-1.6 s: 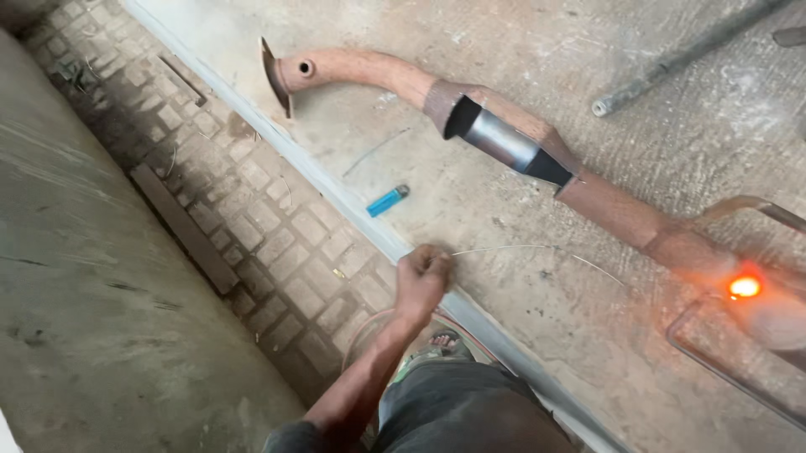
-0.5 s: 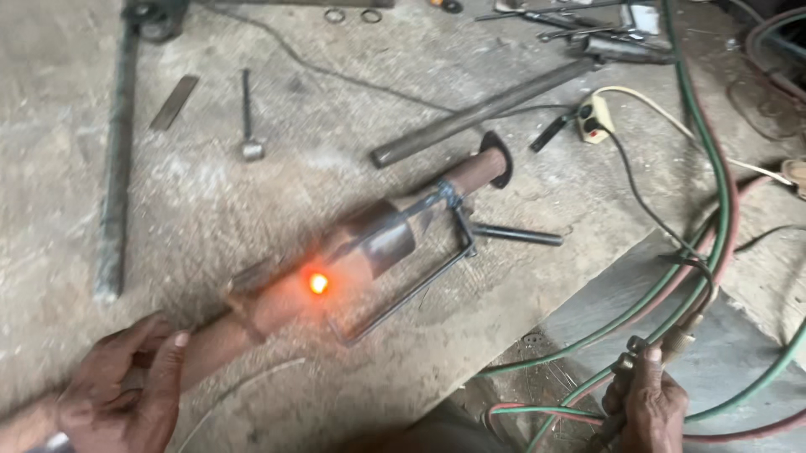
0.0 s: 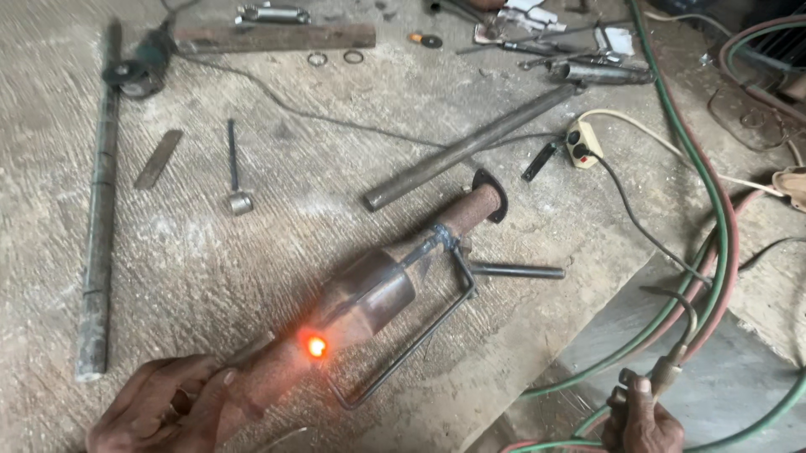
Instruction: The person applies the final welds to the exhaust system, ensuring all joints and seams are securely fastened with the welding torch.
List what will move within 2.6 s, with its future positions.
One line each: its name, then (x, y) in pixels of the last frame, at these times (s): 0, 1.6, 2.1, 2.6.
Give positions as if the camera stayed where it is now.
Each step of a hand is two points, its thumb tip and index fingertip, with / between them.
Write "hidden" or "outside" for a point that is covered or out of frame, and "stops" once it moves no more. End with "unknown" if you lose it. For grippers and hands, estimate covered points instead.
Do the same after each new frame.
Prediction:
rusty exhaust pipe assembly: (246, 393) hidden (183, 385) (174, 415)
brass welding torch: (662, 374) (590, 361) (599, 346) (589, 330)
right hand: (645, 381)/(618, 387) (588, 362)/(578, 356) (579, 350)/(576, 338) (578, 342)/(570, 311)

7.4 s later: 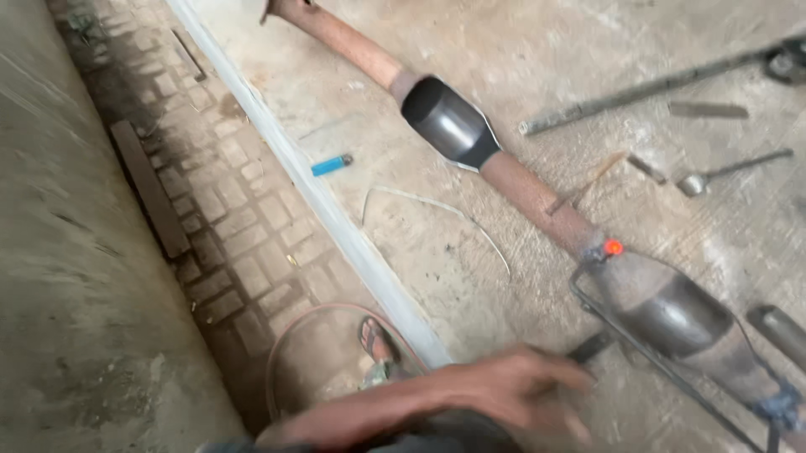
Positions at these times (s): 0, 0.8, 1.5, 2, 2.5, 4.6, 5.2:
brass welding torch: hidden (715, 355) (785, 426) outside outside outside outside
left hand: (560, 423)/(583, 394) outside outside outside outside outside outside

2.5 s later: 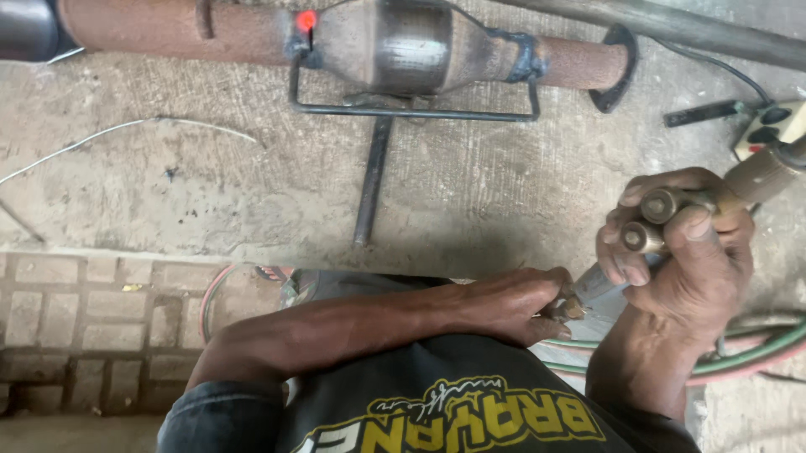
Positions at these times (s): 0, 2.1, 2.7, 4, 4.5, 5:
brass welding torch: (712, 208) (603, 188) (645, 113) (591, 225) (585, 49) (444, 61)
thin bent filler wire: (107, 131) (107, 131) (107, 131) (107, 131) (121, 143) (83, 207)
left hand: (569, 345)/(566, 310) (564, 293)/(573, 255) (555, 297)/(541, 267) (465, 228)/(484, 193) (41, 184)/(52, 166) (57, 271)/(97, 310)
right hand: (692, 230)/(641, 207) (597, 173)/(612, 179) (598, 151)/(568, 139) (586, 184)/(603, 201) (582, 120)/(581, 114) (450, 121)/(449, 91)

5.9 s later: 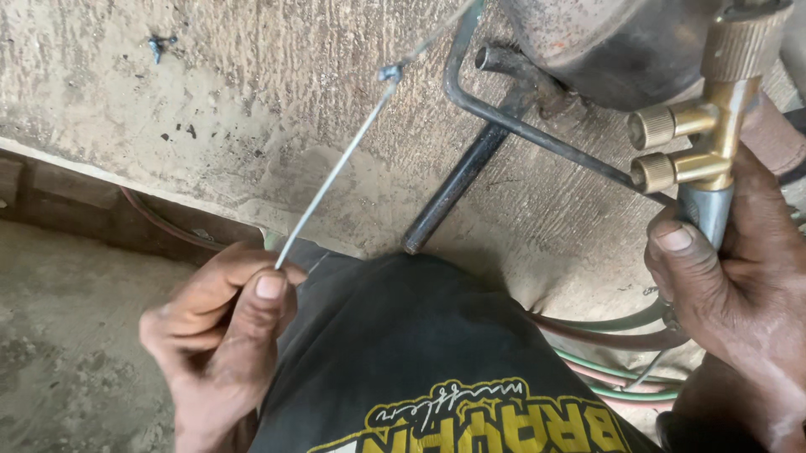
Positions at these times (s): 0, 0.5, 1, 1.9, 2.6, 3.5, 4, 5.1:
brass welding torch: (718, 138) (718, 139) (710, 143) (706, 144) (705, 143) (703, 146) (701, 147) (693, 146)
thin bent filler wire: (340, 164) (343, 150) (339, 146) (336, 151) (322, 144) stops
left hand: (279, 283)/(300, 285) (292, 260)/(310, 270) stops
right hand: (666, 230)/(667, 164) (666, 231)/(686, 141) (664, 232)/(695, 135) (654, 237)/(696, 142) (656, 241)/(684, 144) (657, 239)/(684, 150) (654, 243)/(687, 152) (647, 237)/(681, 146)

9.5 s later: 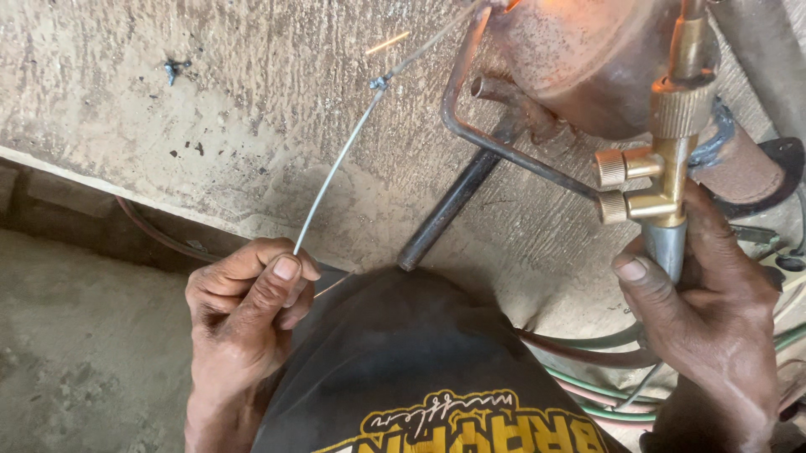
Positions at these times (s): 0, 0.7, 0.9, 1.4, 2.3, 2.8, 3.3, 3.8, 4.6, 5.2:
brass welding torch: (670, 174) (673, 169) (670, 170) (677, 169) (698, 167) (704, 157) (713, 156) (706, 155) stops
thin bent filler wire: (335, 167) (337, 169) (334, 170) (334, 167) (321, 157) stops
left hand: (290, 270)/(315, 285) (290, 269)/(314, 286) (289, 268)/(313, 286) (288, 269)/(313, 281) (276, 257)/(303, 269) (271, 248)/(295, 261) stops
right hand: (628, 261)/(659, 182) (630, 264)/(662, 178) (625, 263)/(660, 178) (635, 259)/(662, 176) (658, 262)/(688, 164) (667, 252)/(682, 160) (672, 248)/(684, 156) (667, 245)/(667, 166) (667, 242)/(660, 185) (670, 245)/(687, 157)

